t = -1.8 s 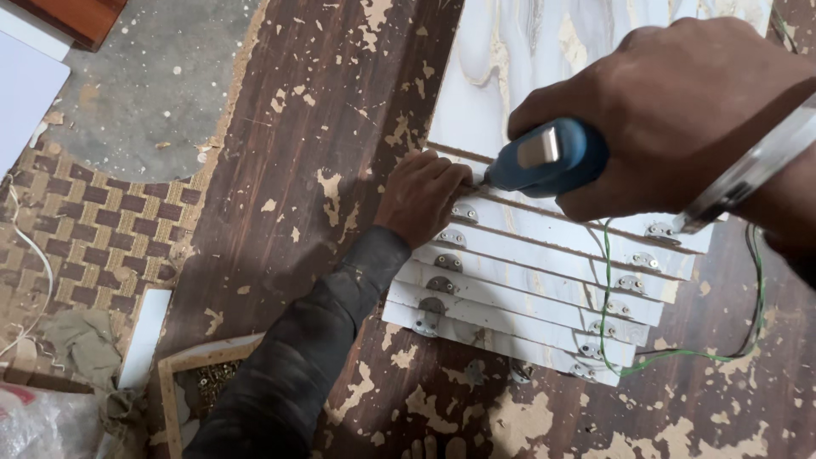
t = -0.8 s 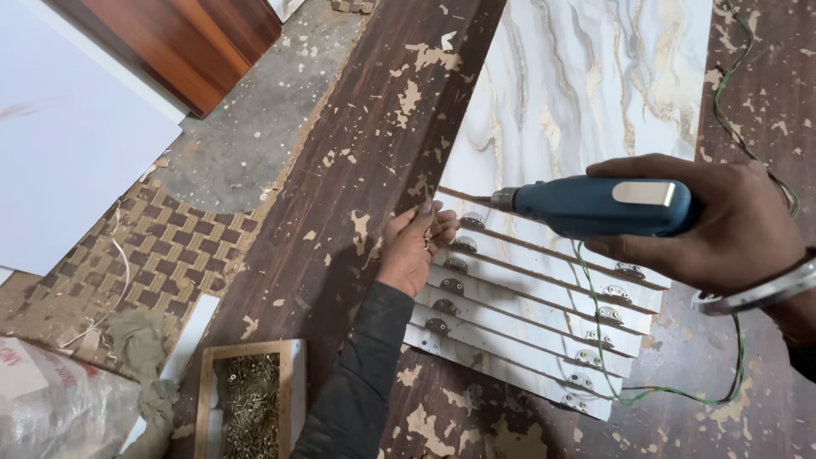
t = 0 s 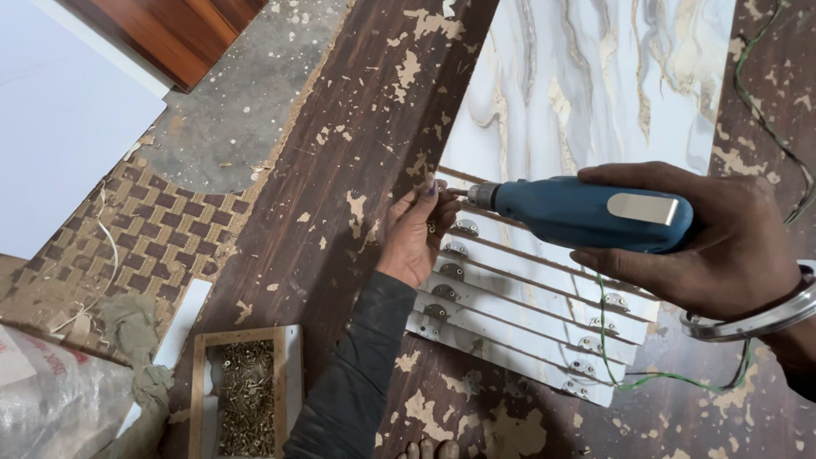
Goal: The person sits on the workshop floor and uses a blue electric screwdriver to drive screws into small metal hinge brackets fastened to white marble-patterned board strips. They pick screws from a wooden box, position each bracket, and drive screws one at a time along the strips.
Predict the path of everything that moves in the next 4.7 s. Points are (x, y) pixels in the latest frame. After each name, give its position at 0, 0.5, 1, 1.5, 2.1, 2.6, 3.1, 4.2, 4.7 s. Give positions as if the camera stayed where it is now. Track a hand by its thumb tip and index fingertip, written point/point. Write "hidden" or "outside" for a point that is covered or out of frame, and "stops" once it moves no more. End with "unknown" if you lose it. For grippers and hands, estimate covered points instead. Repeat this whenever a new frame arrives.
blue electric screwdriver: (584, 213) (577, 211) (577, 193) (561, 190) (563, 187) (538, 156) (499, 173) (652, 381) (637, 408)
handful of brass screws: (432, 226) (439, 222) (448, 215) hidden hidden hidden (399, 211) (504, 304) (502, 321)
left hand: (432, 186)/(440, 188) (440, 186)/(443, 190) (448, 168)/(448, 184) (446, 179)/(473, 195) (445, 181)/(477, 195) (444, 179)/(466, 184) (395, 187)/(408, 176) (504, 272)/(517, 275) (503, 286)/(513, 290)
right hand: (592, 256)/(595, 178) (582, 253)/(581, 177) (583, 235)/(583, 160) (576, 233)/(579, 169) (569, 228)/(574, 160) (538, 193)/(543, 142) (513, 197)/(492, 152) (644, 419)/(665, 350) (625, 440)/(659, 382)

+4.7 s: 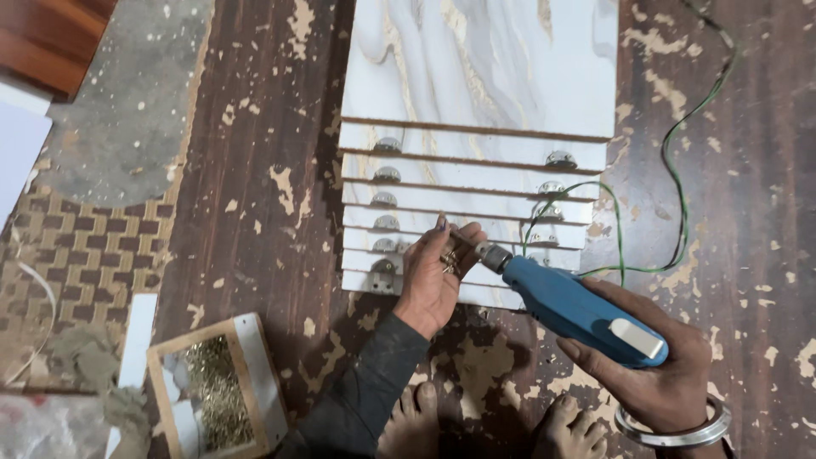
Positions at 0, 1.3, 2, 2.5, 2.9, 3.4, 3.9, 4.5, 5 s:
blue electric screwdriver: (576, 310) (748, 315) (754, 265) (761, 266) (778, 239) (747, 159) (721, 141) (691, 80) (636, 61)
half-round metal bracket: hidden (510, 230) (494, 135) (522, 107) (542, 118) (568, 134) stops
left hand: (443, 225)/(456, 227) (499, 244)/(493, 236) (500, 140)/(486, 158) (523, 91)/(511, 106) (527, 121)/(530, 109) (555, 144)/(546, 136) (555, 145)/(546, 138) (548, 141)/(549, 139) (555, 141)/(550, 143)
right hand: (569, 341)/(594, 281) (724, 350)/(777, 290) (737, 298)/(788, 240) (740, 304)/(795, 242) (748, 277)/(806, 210) (740, 199)/(757, 132) (711, 181)/(727, 115) (672, 120)/(677, 68) (650, 100)/(657, 47)

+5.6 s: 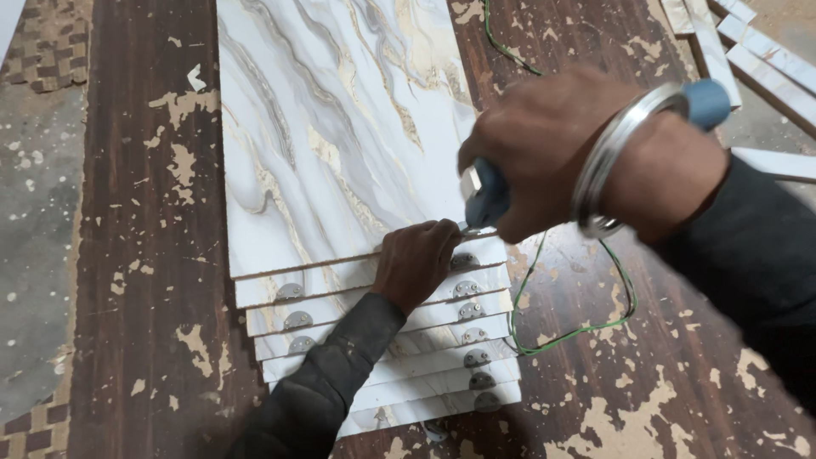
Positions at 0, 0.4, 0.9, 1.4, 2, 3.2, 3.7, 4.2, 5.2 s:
blue electric screwdriver: (486, 194) (487, 202) (494, 207) (492, 212) (495, 218) (592, 287) (568, 294) (576, 275) (528, 212)
left hand: (458, 237)/(453, 238) (459, 235)/(452, 238) (460, 241)/(450, 241) (454, 253)/(443, 243) (453, 258)/(452, 248) (433, 226)/(443, 215) (423, 218)/(434, 221) (433, 210)/(445, 218) (454, 222)/(473, 213)
right hand: (511, 218)/(485, 171) (519, 229)/(478, 177) (511, 232)/(506, 198) (520, 232)/(495, 202) (518, 233)/(502, 211) (593, 326)/(607, 257) (564, 336)/(580, 263) (573, 312)/(590, 243) (522, 244)/(539, 189)

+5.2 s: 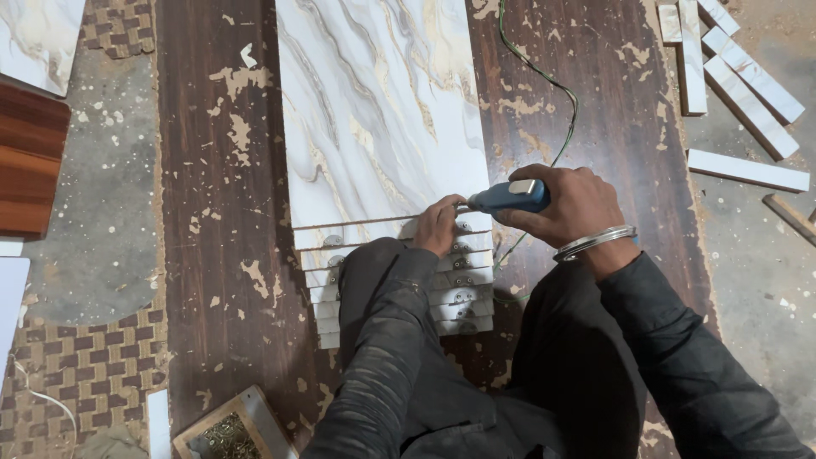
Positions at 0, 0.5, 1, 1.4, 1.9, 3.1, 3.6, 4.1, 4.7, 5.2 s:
blue electric screwdriver: (509, 198) (485, 197) (474, 199) (477, 197) (483, 196) (419, 277) (326, 370) (458, 302) (515, 298) (516, 287)
handful of brass screws: hidden hidden hidden hidden (407, 236) (341, 272) (289, 357) hidden hidden hidden
left hand: (456, 199)/(471, 192) (467, 211)/(453, 203) (466, 213)/(455, 212) (456, 198)/(454, 193) (403, 194)/(414, 190) (316, 243)/(329, 236) (256, 346)/(266, 343) (316, 333)/(337, 324) (437, 346)/(438, 347) (445, 340)/(449, 339)
right hand: (501, 220)/(519, 181) (492, 215)/(488, 179) (487, 216)/(475, 183) (488, 213)/(477, 182) (484, 213)/(477, 180) (425, 304)/(425, 249) (340, 391)/(325, 340) (468, 335)/(472, 273) (514, 322)/(520, 267) (516, 312)/(523, 257)

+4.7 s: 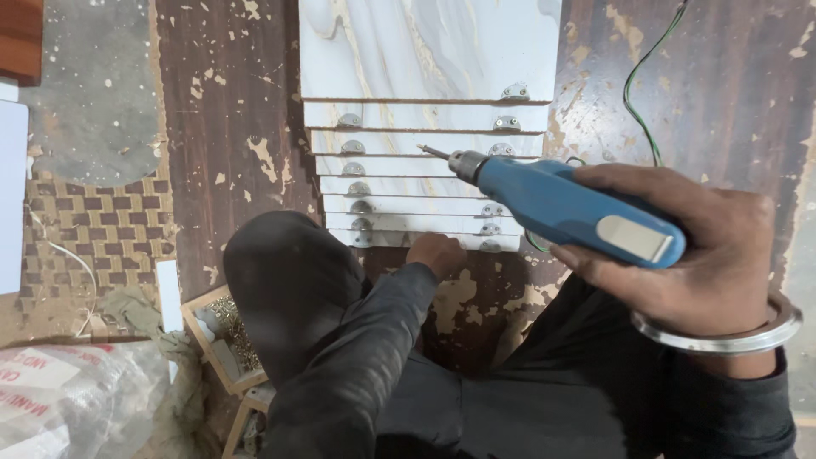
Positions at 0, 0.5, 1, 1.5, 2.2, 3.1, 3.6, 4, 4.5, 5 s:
blue electric screwdriver: (571, 210) (574, 197) (580, 119) (477, 95) (424, 93) (424, 92) (481, 125) (488, 142) (511, 145) (491, 135)
half-round metal bracket: hidden hidden (341, 89) (358, 95) (370, 102) (369, 102) (369, 100) (366, 99) (357, 94) (340, 67)
left hand: (453, 259)/(453, 260) (462, 255)/(467, 254) (339, 97)/(335, 91) (356, 107)/(352, 101) (367, 107)/(366, 99) (363, 104)/(363, 102) (371, 104)/(374, 87) (371, 101)/(362, 91) (369, 88)/(358, 85) (361, 78)/(353, 76)
right hand: (564, 240)/(589, 170) (567, 229)/(593, 159) (570, 146)/(619, 73) (474, 124)/(496, 65) (419, 119)/(433, 63) (420, 116)/(435, 65) (476, 150)/(501, 96) (484, 170)/(508, 114) (506, 170)/(531, 120) (488, 163)/(510, 108)

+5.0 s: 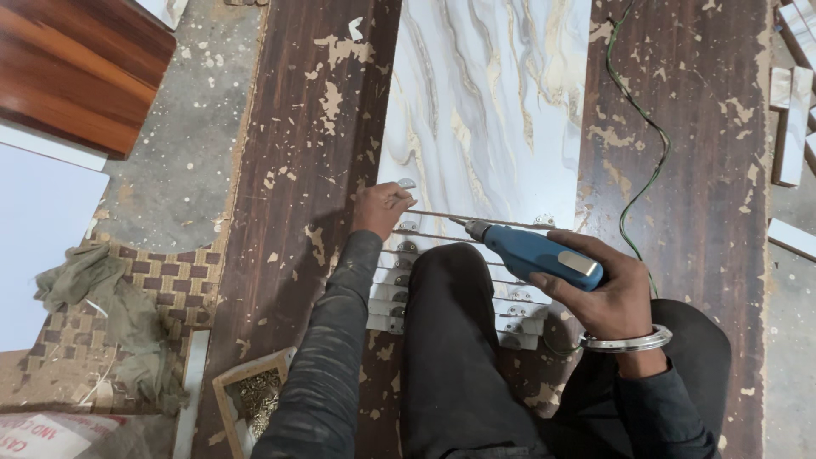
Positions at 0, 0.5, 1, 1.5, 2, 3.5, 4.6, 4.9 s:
blue electric screwdriver: (539, 256) (516, 246) (504, 247) (501, 250) (500, 239) (486, 226) (460, 207) (436, 203)
half-round metal bracket: (405, 184) (405, 184) (405, 184) (405, 184) (405, 184) (414, 207) stops
left hand: (419, 193)/(412, 190) (421, 200)/(432, 205) (406, 207)/(415, 203) (404, 208)/(414, 206) (403, 193)/(415, 190) (399, 208)/(409, 203) (404, 211)/(409, 207) (410, 210)/(411, 207)
right hand: (538, 278)/(553, 237) (518, 270)/(532, 228) (505, 272)/(519, 230) (502, 274)/(514, 229) (499, 259)/(510, 219) (486, 242)/(499, 211) (456, 225)/(467, 191) (444, 217)/(437, 189)

